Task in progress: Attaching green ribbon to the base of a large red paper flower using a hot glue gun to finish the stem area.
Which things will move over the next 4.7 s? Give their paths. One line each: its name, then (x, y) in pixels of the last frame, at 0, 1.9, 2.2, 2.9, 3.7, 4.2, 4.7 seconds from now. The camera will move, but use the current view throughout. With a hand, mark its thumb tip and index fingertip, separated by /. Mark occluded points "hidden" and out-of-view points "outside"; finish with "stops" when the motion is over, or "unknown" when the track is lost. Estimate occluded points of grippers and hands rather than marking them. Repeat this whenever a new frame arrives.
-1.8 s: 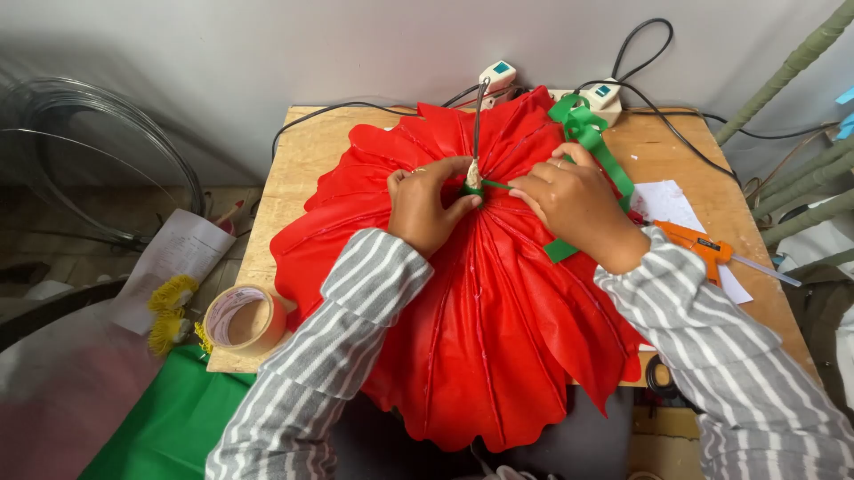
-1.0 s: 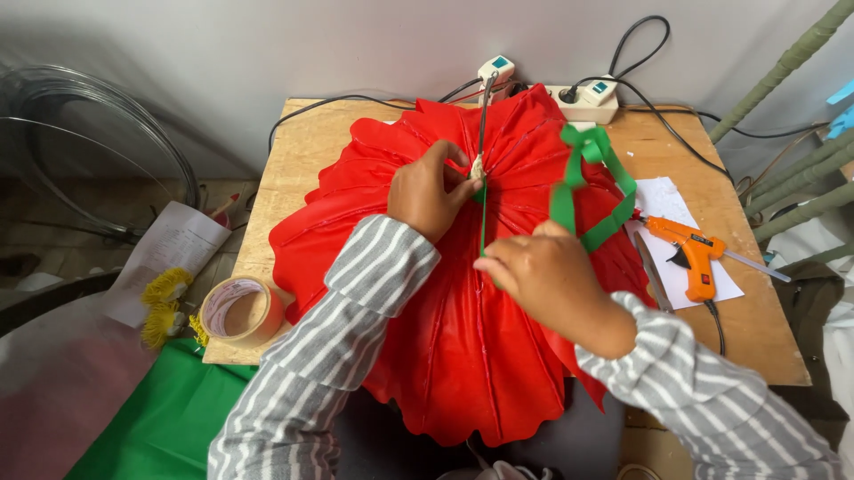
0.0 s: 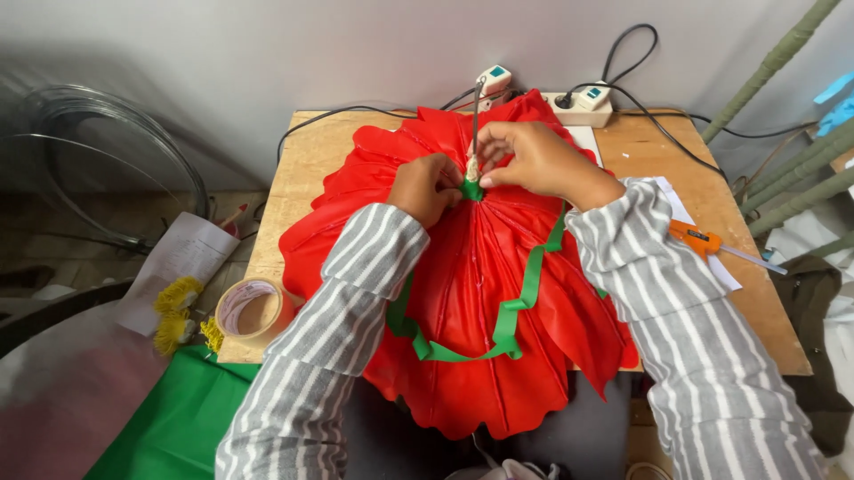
green ribbon strip: (500, 340) hidden hidden (266, 252) (327, 208) (318, 217) (307, 227)
right hand: (483, 189)/(469, 150) (481, 193)/(460, 159) (483, 193)/(460, 158) (476, 191)/(463, 150) (492, 183)/(469, 153) (494, 186)/(470, 156) (492, 180)/(469, 169)

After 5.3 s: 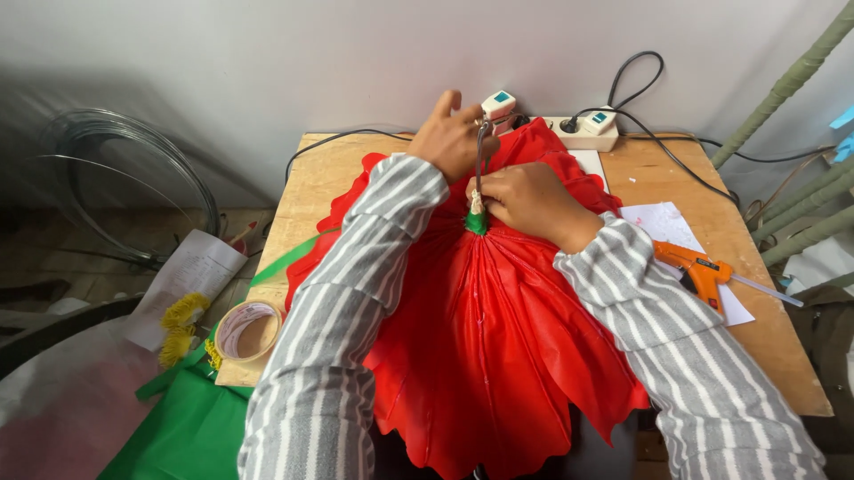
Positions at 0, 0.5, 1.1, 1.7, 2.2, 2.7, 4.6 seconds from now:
large red paper flower: (478, 277) (479, 275) (486, 278) (484, 289) (487, 279) (476, 294) (472, 308)
green ribbon strip: (291, 259) (494, 188) (627, 250) (562, 357) (512, 439) (446, 384) (276, 117)
left hand: (489, 138)/(480, 144) (443, 202)/(464, 189) (480, 205)/(472, 197) (504, 209)/(467, 214) (474, 226)/(466, 207) (461, 227)/(462, 220) outside/(271, 14)
right hand: (484, 200)/(478, 200) (517, 197)/(516, 188) (743, 322)/(762, 318) unknown

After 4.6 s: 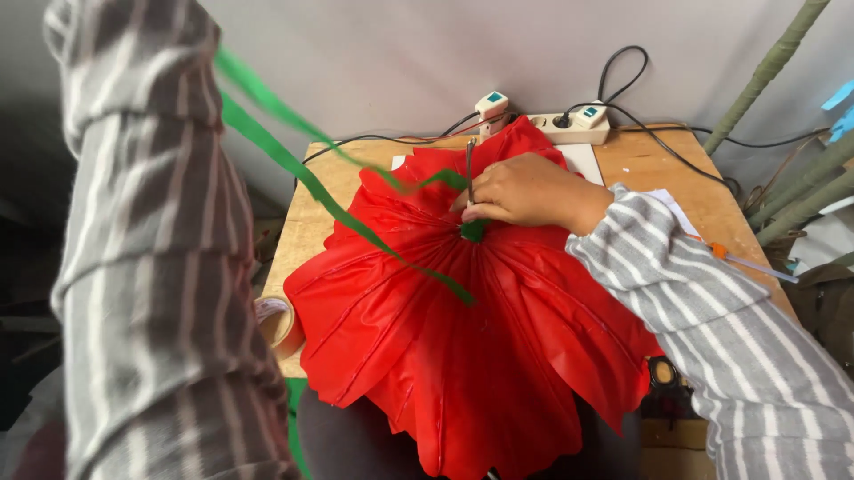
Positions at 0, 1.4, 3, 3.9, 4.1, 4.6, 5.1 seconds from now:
large red paper flower: (470, 283) (474, 313) (479, 138) (548, 140) (533, 136) (514, 144) (509, 131)
green ribbon strip: (287, 117) (375, 277) (544, 390) (552, 362) (560, 357) (531, 343) (501, 299)
left hand: (285, 13)/(281, 26) (495, 211)/(497, 230) (475, 254)/(475, 215) (481, 275)/(488, 233) (466, 263)/(483, 235) (461, 259)/(476, 247) (464, 262)/(465, 238)
right hand: (462, 223)/(489, 216) (516, 304)/(510, 291) outside (499, 257)/(508, 250) (510, 248)/(527, 262) (493, 245)/(498, 253) (470, 233)/(468, 246)

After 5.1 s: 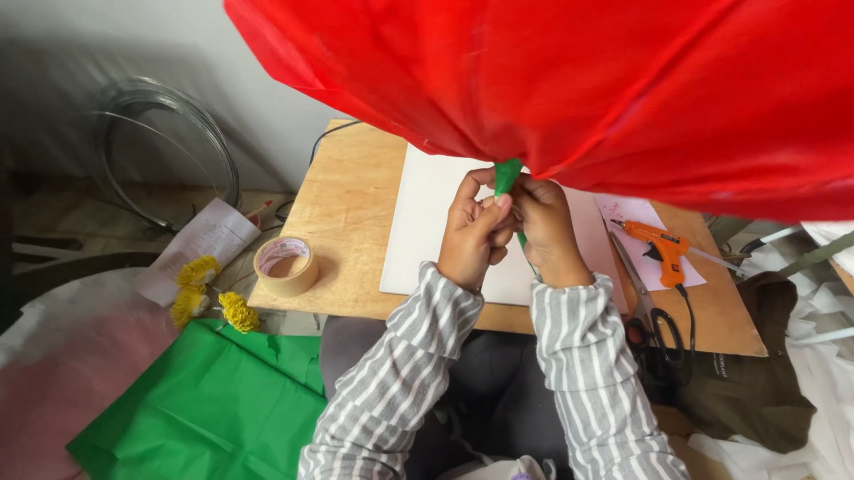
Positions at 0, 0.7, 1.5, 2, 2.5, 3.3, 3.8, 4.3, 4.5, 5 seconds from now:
large red paper flower: (554, 91) (580, 56) (510, 62) (524, 27) (544, 31) (644, 24) (582, 30) (625, 36) (603, 38) outside
green ribbon strip: (523, 243) (526, 238) (568, 314) (548, 253) (583, 320) (558, 278) (555, 288) (561, 276) (558, 287) (556, 290)
left hand: (504, 196)/(505, 178) (480, 177)/(491, 199) (495, 187)/(500, 213) (501, 172)/(521, 188) (504, 191)/(509, 219) (505, 174)/(524, 179) (525, 195)/(525, 211) (517, 185)/(522, 188) (517, 187)/(533, 205) (528, 188)/(539, 207)
right hand: (502, 184)/(500, 194) (512, 162)/(520, 187) (530, 170)/(523, 181) (528, 163)/(528, 178) (566, 155)/(564, 184) (529, 153)/(535, 174) (546, 176)/(546, 190) (529, 159)/(535, 176) (531, 162)/(538, 170) (536, 163)/(541, 168)

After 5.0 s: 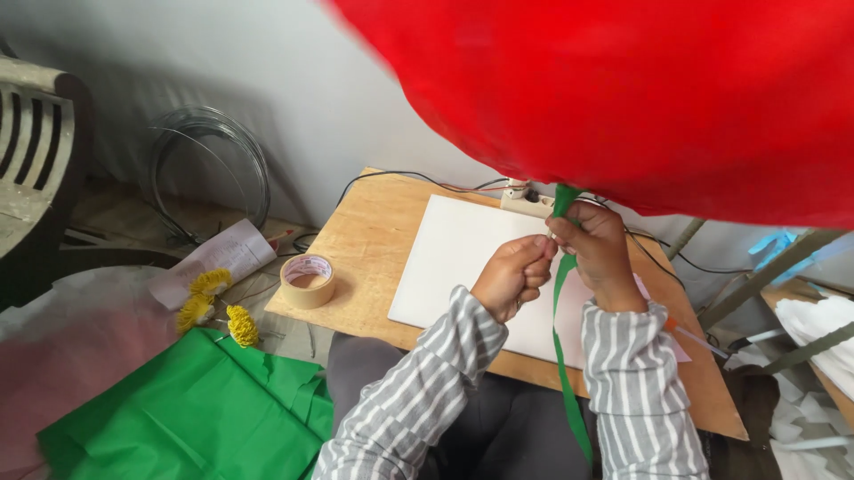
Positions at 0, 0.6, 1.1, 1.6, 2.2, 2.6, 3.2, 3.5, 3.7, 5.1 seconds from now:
large red paper flower: (607, 100) (593, 117) (585, 122) (555, 135) (588, 149) (521, 125) (560, 125) (607, 167) (632, 166) (543, 92)
green ribbon strip: (558, 333) (559, 310) (554, 307) (561, 292) (543, 309) (551, 343) (552, 304) (557, 323) (564, 351) (530, 272)
left hand: (542, 238)/(550, 255) (529, 237)/(534, 259) (531, 237)/(537, 243) (525, 236)/(531, 262) (511, 226)/(525, 237) (508, 232)/(522, 246) (525, 231)/(533, 236) (519, 242)/(535, 264) (526, 237)/(539, 264) (499, 228)/(511, 246)
right hand: (549, 220)/(553, 225) (546, 218)/(543, 224) (534, 213)/(538, 220) (539, 222)/(536, 215) (523, 213)/(523, 222) (530, 224)/(522, 219) (518, 218)/(518, 215) (533, 240)/(523, 232) (539, 237)/(533, 230) (507, 209)/(506, 214)

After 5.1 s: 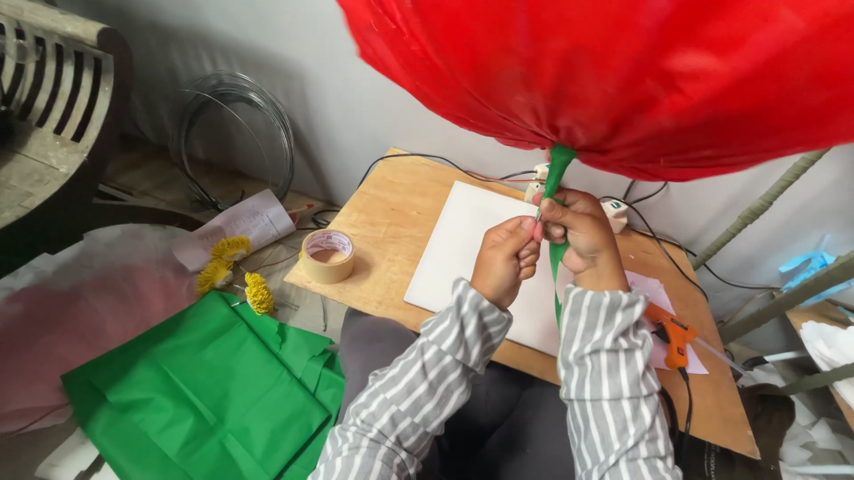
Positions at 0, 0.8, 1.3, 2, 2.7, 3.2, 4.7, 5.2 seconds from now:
large red paper flower: (594, 80) (626, 103) (550, 114) (611, 77) (605, 94) (591, 130) (530, 73) (605, 47)
green ribbon strip: (556, 267) (555, 276) (562, 316) (544, 302) (542, 286) (571, 286) (572, 284) (565, 274)
left hand: (531, 219)/(541, 238) (516, 212)/(531, 229) (526, 224)/(531, 247) (526, 216)/(537, 231) (526, 221)/(538, 238) (545, 230)/(554, 233) (521, 227)/(509, 245) (516, 215)/(525, 225)

